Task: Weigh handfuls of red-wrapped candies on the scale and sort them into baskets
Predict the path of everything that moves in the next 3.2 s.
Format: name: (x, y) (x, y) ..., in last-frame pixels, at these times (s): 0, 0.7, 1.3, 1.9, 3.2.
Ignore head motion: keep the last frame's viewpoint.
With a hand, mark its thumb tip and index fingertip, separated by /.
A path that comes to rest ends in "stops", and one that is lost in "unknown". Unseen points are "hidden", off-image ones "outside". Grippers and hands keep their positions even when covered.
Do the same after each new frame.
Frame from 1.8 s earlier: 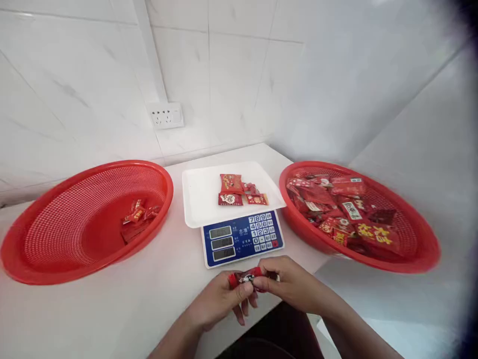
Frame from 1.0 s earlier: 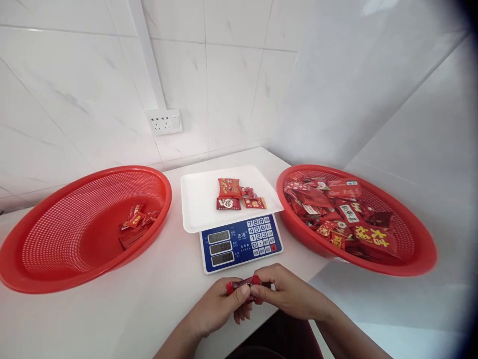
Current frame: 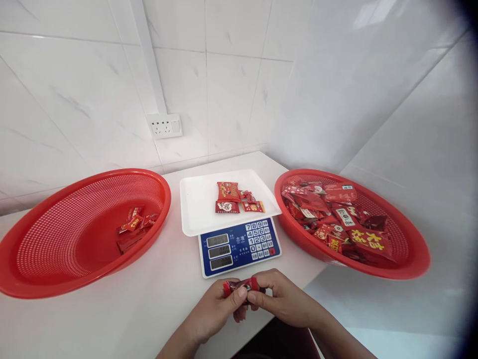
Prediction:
red candy with black-and-white print: (242, 288) (252, 229) (241, 210) stops
small red candy: (246, 194) (246, 194) (246, 194) (246, 194) (247, 294)
left hand: (248, 285)/(252, 311) (257, 301)/(253, 305) (260, 311)/(257, 309) (260, 318)/(259, 310) (248, 283)/(244, 311)
right hand: (244, 294)/(239, 319) (263, 229)/(258, 227) (264, 232)/(260, 228) (259, 208)/(254, 200) (247, 286)/(253, 297)

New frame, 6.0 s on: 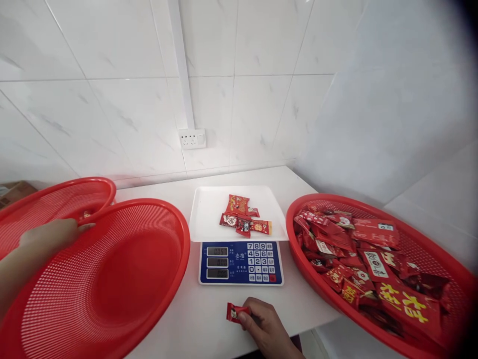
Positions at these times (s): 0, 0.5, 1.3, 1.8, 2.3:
red candy with black-and-white print: (243, 226) (243, 226) (196, 191) (140, 222) (140, 222)
right hand: (238, 309)/(247, 328) (238, 310)/(244, 328) (233, 306)/(241, 323) stops

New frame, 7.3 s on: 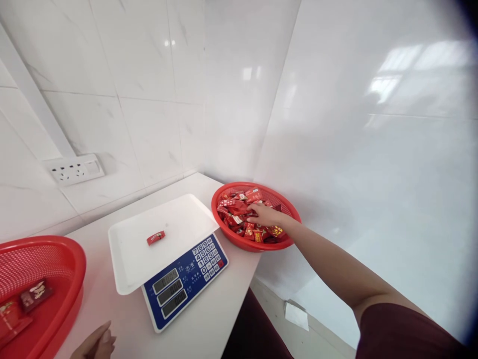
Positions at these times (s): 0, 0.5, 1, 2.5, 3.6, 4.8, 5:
handful of red candy packets: hidden hidden hidden (249, 212) (164, 308) (177, 325) (192, 318)
right hand: (249, 219)/(248, 211) (256, 208)/(252, 203) (252, 203)/(255, 200) (245, 208)/(244, 199) (188, 332)/(168, 290) (193, 344)/(172, 302) (199, 344)/(179, 298)

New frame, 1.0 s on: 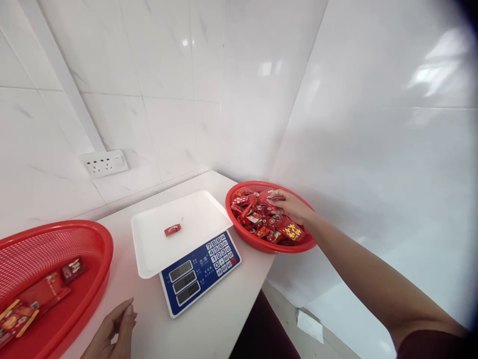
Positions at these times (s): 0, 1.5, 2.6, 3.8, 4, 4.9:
handful of red candy packets: hidden (266, 211) (181, 295) (192, 312) (206, 308) (205, 322)
left hand: (130, 311)/(127, 304) (159, 310)/(157, 302) (179, 289)/(176, 266) (196, 305)/(189, 279) (213, 306)/(201, 277) (209, 320)/(200, 287)
right hand: (268, 202)/(271, 199) (261, 207)/(260, 197) (203, 320)/(184, 278) (207, 332)/(188, 290) (212, 333)/(194, 288) (253, 200)/(247, 198)

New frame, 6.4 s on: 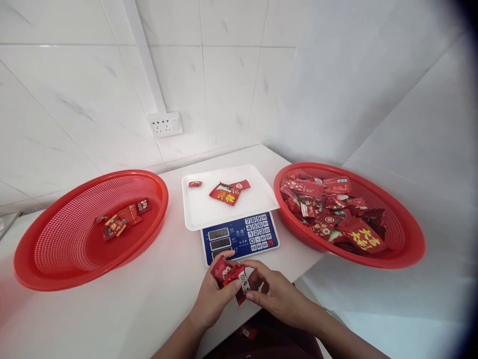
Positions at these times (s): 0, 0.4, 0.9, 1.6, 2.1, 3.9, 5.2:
handful of red candy packets: (235, 276) (234, 278) (239, 292) (244, 293) (239, 291) (235, 284) (234, 279)
left hand: (242, 279)/(235, 254) (245, 291)/(236, 253) (251, 307)/(241, 253) (253, 304)/(242, 254) (247, 291)/(234, 252) (243, 284)/(235, 254) (241, 282)/(231, 253)
right hand: (246, 294)/(238, 265) (245, 295)/(235, 266) (247, 270)/(242, 271) (241, 277)/(245, 277) (246, 271)/(248, 275) (318, 216)/(312, 211) (334, 192)/(329, 187)

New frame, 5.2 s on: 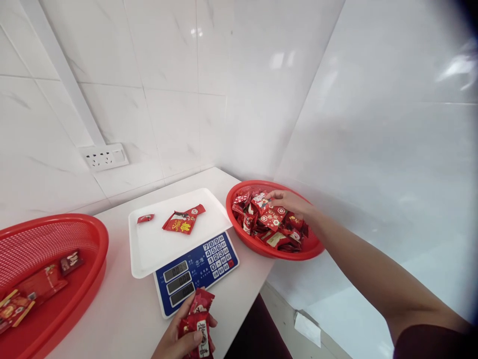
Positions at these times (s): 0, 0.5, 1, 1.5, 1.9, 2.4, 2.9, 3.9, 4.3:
small bunch of red candies: hidden hidden hidden hidden hidden hidden hidden (198, 198) (194, 211)
left hand: (201, 325)/(193, 291) (202, 326)/(193, 291) (204, 327)/(194, 292) (204, 332)/(197, 293) (205, 332)/(202, 294) (206, 337)/(206, 294) (205, 335)/(205, 294) (201, 336)/(202, 292) (204, 341)/(204, 294)
right hand: (269, 204)/(266, 200) (269, 201)/(263, 199) (267, 228)/(265, 228) (270, 231)/(267, 226) (276, 204)/(277, 205) (268, 228)/(263, 224) (266, 200)/(262, 201) (191, 181)/(190, 185) (184, 211)/(192, 213)

